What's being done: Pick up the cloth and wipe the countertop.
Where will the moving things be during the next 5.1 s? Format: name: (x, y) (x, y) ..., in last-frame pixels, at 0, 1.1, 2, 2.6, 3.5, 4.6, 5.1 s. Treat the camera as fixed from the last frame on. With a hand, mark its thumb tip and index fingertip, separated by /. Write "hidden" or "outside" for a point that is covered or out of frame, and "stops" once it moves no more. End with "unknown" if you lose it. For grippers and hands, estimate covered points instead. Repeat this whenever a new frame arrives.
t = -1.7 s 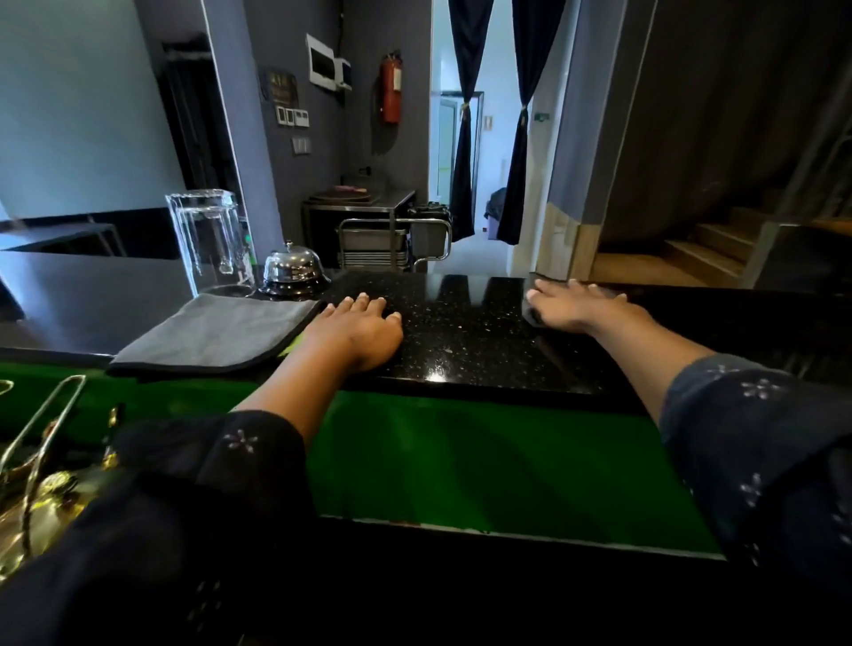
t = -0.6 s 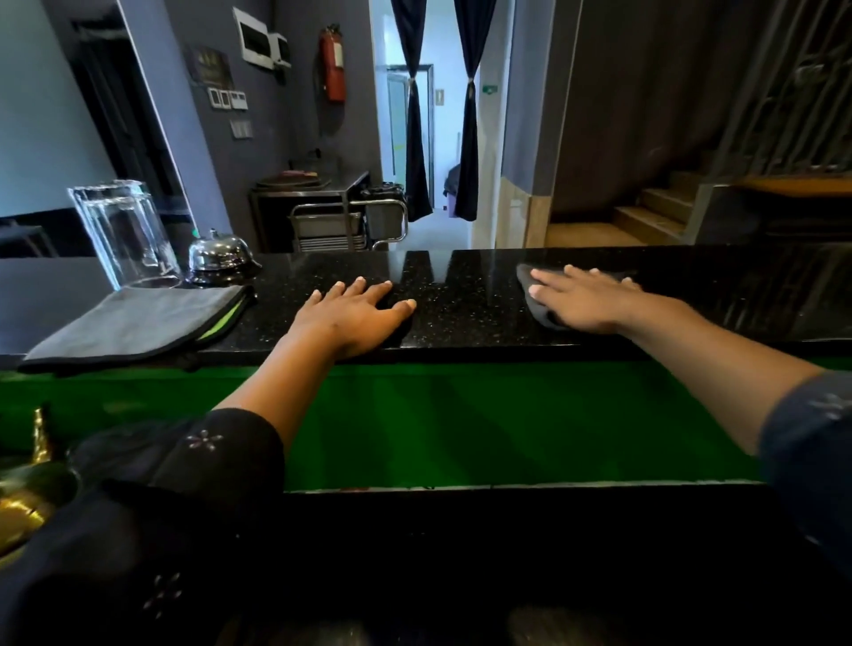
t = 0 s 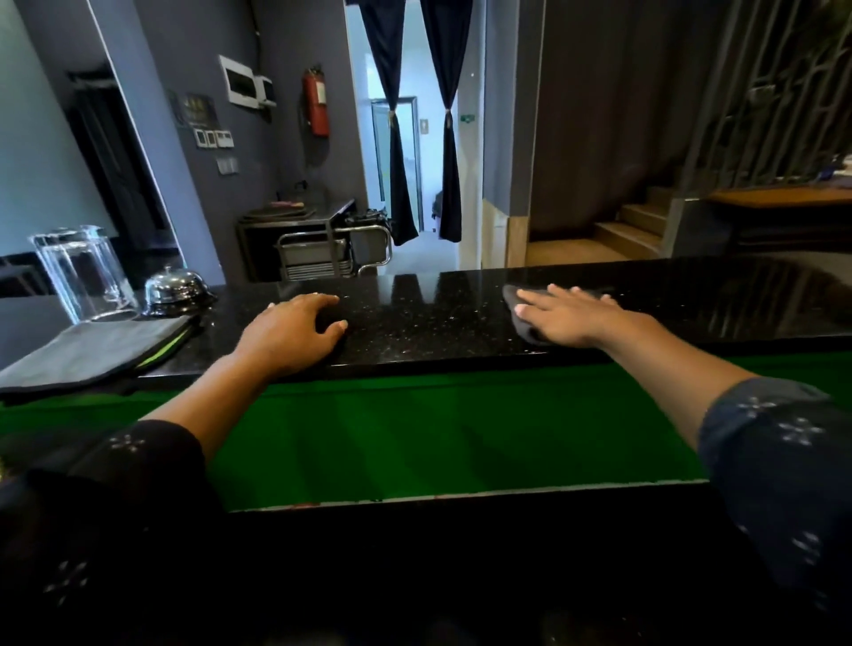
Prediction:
small dark gray cloth: (535, 316) (649, 273) (776, 312) (792, 301) (831, 360) outside outside
left hand: (351, 319)/(335, 298) (506, 306)/(483, 288) (670, 307)/(632, 290) (665, 306)/(631, 288) (726, 337)/(677, 359) (749, 401)/(741, 404) (608, 542)/(588, 505)
right hand: (515, 305)/(519, 289) (625, 267)/(628, 260) (714, 302)/(698, 286) (727, 292)/(720, 278) (813, 338)/(822, 344) (820, 400)/(800, 393) (759, 563)/(693, 513)

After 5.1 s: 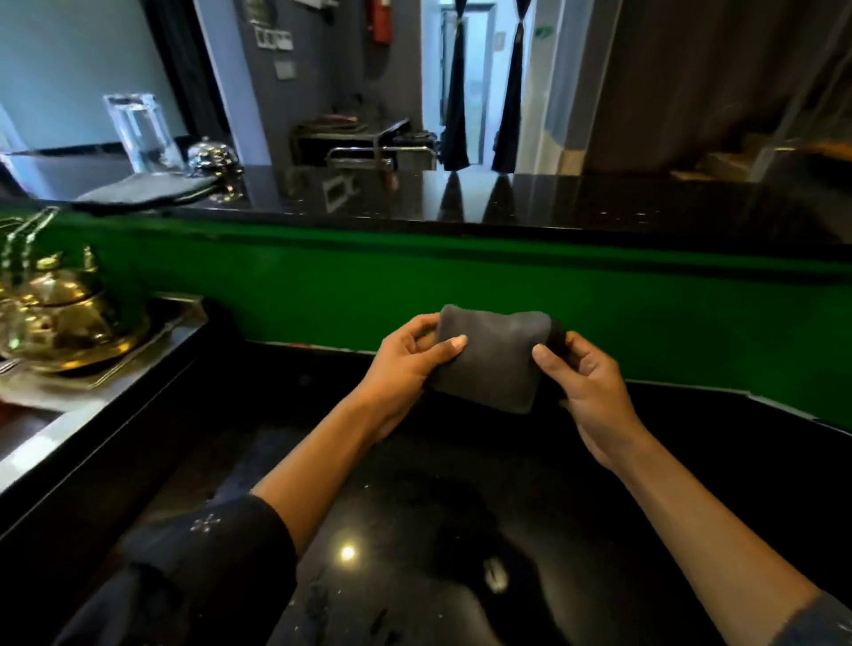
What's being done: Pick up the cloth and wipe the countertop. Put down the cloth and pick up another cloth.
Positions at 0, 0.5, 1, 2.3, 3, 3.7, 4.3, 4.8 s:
small dark gray cloth: (494, 357) (204, 431) (64, 404) (31, 414) (6, 411) hidden hidden hidden
gray and lime green cloth: (149, 190) (149, 190) (149, 190) (149, 190) (149, 190) (187, 204) (194, 182) (279, 184)
left hand: (461, 345)/(462, 327) (207, 432)/(205, 388) (79, 398)/(89, 346) (106, 400)/(110, 365) (72, 198)/(72, 192) (128, 220)/(148, 182) (117, 163)/(95, 133) (217, 139)/(227, 157)
right hand: (535, 346)/(527, 333) (278, 427)/(294, 392) (161, 412)/(211, 370) (119, 386)/(152, 372) (160, 221)/(173, 206) (142, 217)/(145, 186) (156, 173)/(148, 171) (221, 125)/(232, 145)

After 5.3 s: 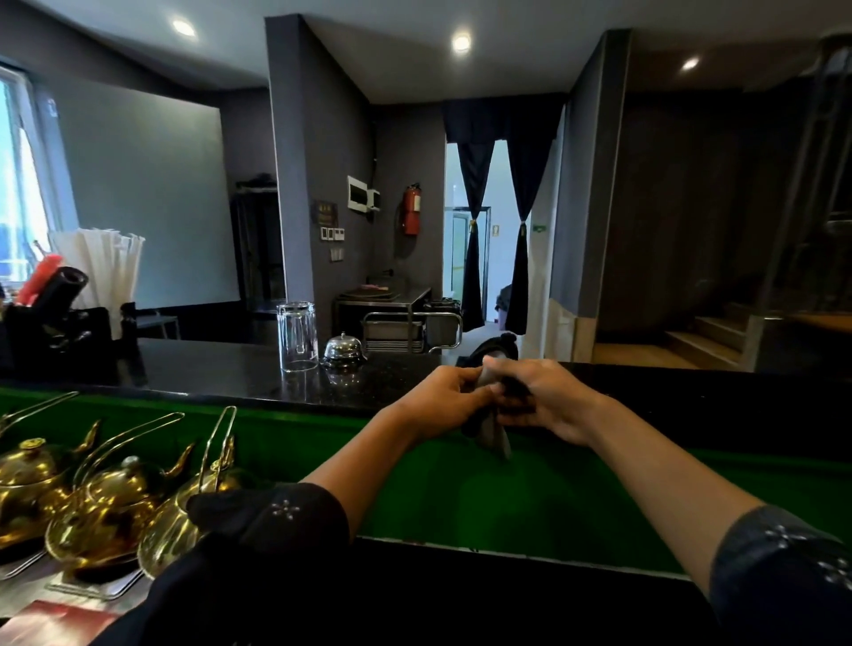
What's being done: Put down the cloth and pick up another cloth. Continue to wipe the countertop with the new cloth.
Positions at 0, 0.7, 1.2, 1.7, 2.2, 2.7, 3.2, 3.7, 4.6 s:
gray and lime green cloth: (493, 394) (469, 413) (462, 407) (461, 380) (461, 421) (453, 369) (456, 391) (438, 398) (417, 365)
left hand: (499, 388)/(504, 382) (460, 353)/(471, 375) (446, 369)/(462, 378) (413, 340)/(425, 347) (451, 372)/(453, 380) (383, 334)/(384, 322) (371, 383)/(381, 381) (410, 398)/(413, 381) (347, 377)/(343, 363)
right hand: (482, 359)/(478, 382) (462, 410)/(464, 368) (472, 366)/(474, 376) (508, 348)/(501, 356) (469, 370)/(467, 381) (529, 328)/(522, 330) (530, 387)/(546, 395) (437, 381)/(427, 370) (410, 358)/(417, 349)

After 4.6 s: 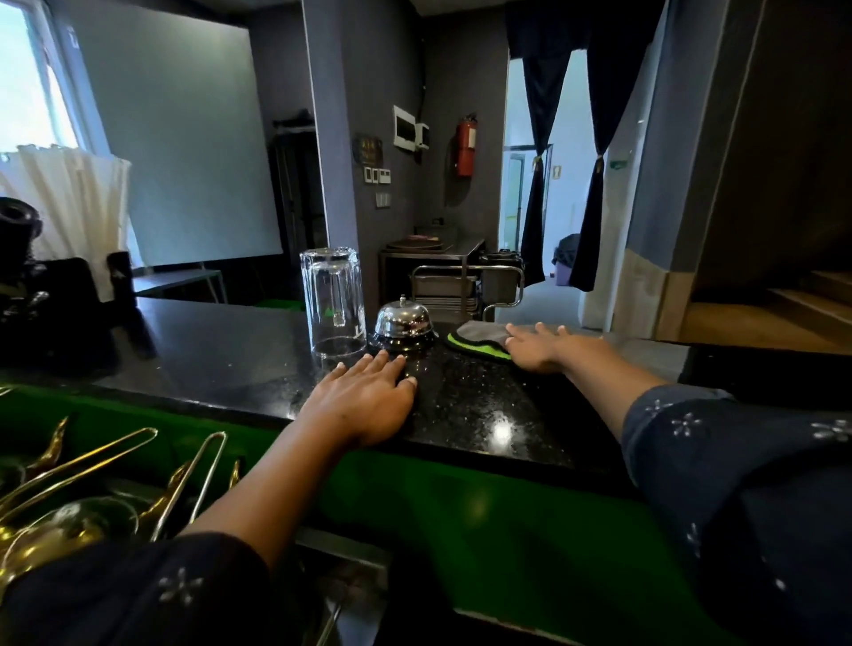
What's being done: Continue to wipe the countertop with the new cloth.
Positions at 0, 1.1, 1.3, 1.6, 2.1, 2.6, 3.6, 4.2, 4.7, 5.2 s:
gray and lime green cloth: (503, 344) (512, 382) (497, 433) (538, 438) (532, 431) (560, 406) (562, 426) (575, 431) (613, 407) (702, 442)
left hand: (412, 376)/(402, 348) (413, 374)/(405, 348) (410, 375)/(398, 351) (411, 378)/(402, 354) (413, 376)/(403, 351) (423, 382)/(406, 354) (466, 373)/(454, 349) (471, 373)/(458, 352) (472, 375)/(459, 353) (509, 367)/(486, 348)
right hand: (503, 339)/(510, 322) (476, 338)/(489, 323) (449, 369)/(465, 343) (474, 379)/(475, 356) (477, 370)/(485, 348) (507, 359)/(518, 341) (502, 372)/(505, 348) (514, 376)/(523, 354) (559, 358)/(570, 341) (623, 379)/(627, 359)

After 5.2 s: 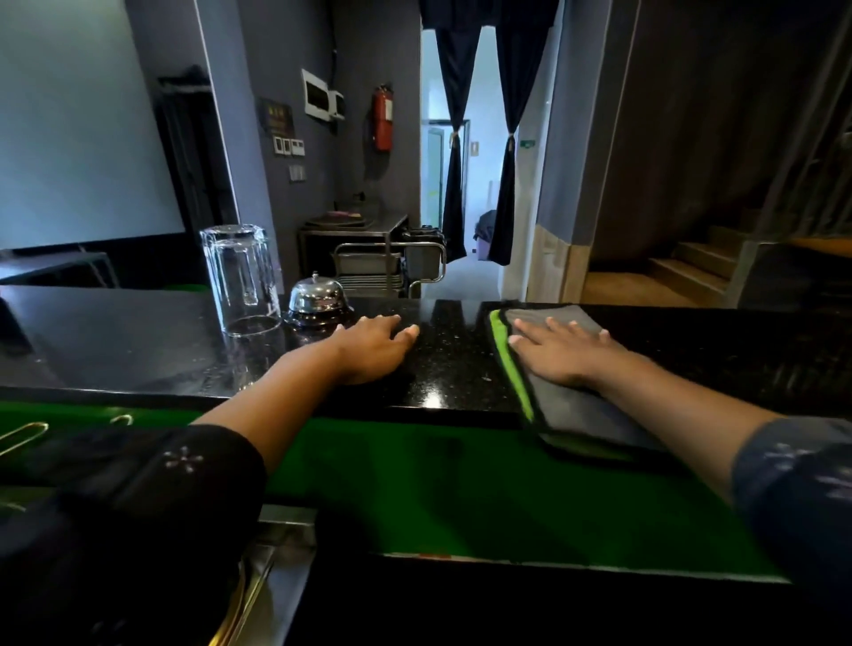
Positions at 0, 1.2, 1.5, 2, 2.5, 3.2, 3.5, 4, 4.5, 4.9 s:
gray and lime green cloth: (570, 380) (567, 376) (512, 373) (629, 403) (649, 409) (563, 372) (563, 387) (436, 383) (440, 406) (412, 343)
left hand: (415, 330)/(397, 316) (410, 341)/(395, 321) (412, 339)/(396, 320) (445, 341)/(427, 330) (498, 347)/(469, 327) (491, 339)/(468, 319) (374, 342)/(354, 327) (328, 346)/(322, 328) stops
right hand: (510, 334)/(517, 318) (514, 338)/(511, 321) (467, 334)/(475, 316) (571, 344)/(573, 324) (585, 351)/(578, 329) (513, 334)/(517, 316) (507, 355)/(505, 333) (379, 353)/(385, 331) (363, 354)/(379, 330) (369, 322)/(385, 305)

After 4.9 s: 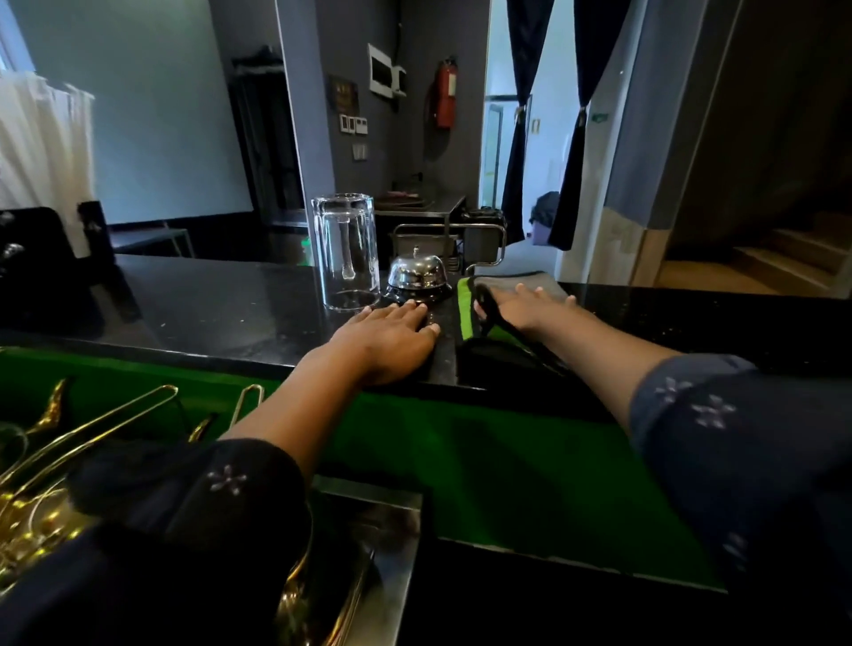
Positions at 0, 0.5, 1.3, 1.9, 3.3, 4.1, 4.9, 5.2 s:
gray and lime green cloth: (516, 326) (549, 324) (474, 381) (520, 380) (594, 347) (571, 359) (496, 355) (481, 362)
left hand: (435, 325)/(425, 301) (437, 322)/(425, 297) (395, 332)/(392, 309) (397, 334)/(394, 310) (479, 325)/(467, 302) (631, 334)/(601, 307) (560, 330)/(543, 306) (541, 337)/(529, 311)
right hand: (474, 302)/(485, 285) (513, 284)/(526, 275) (415, 331)/(429, 307) (463, 326)/(475, 306) (525, 309)/(521, 292) (632, 309)/(626, 297) (603, 327)/(599, 306) (557, 327)/(550, 312)

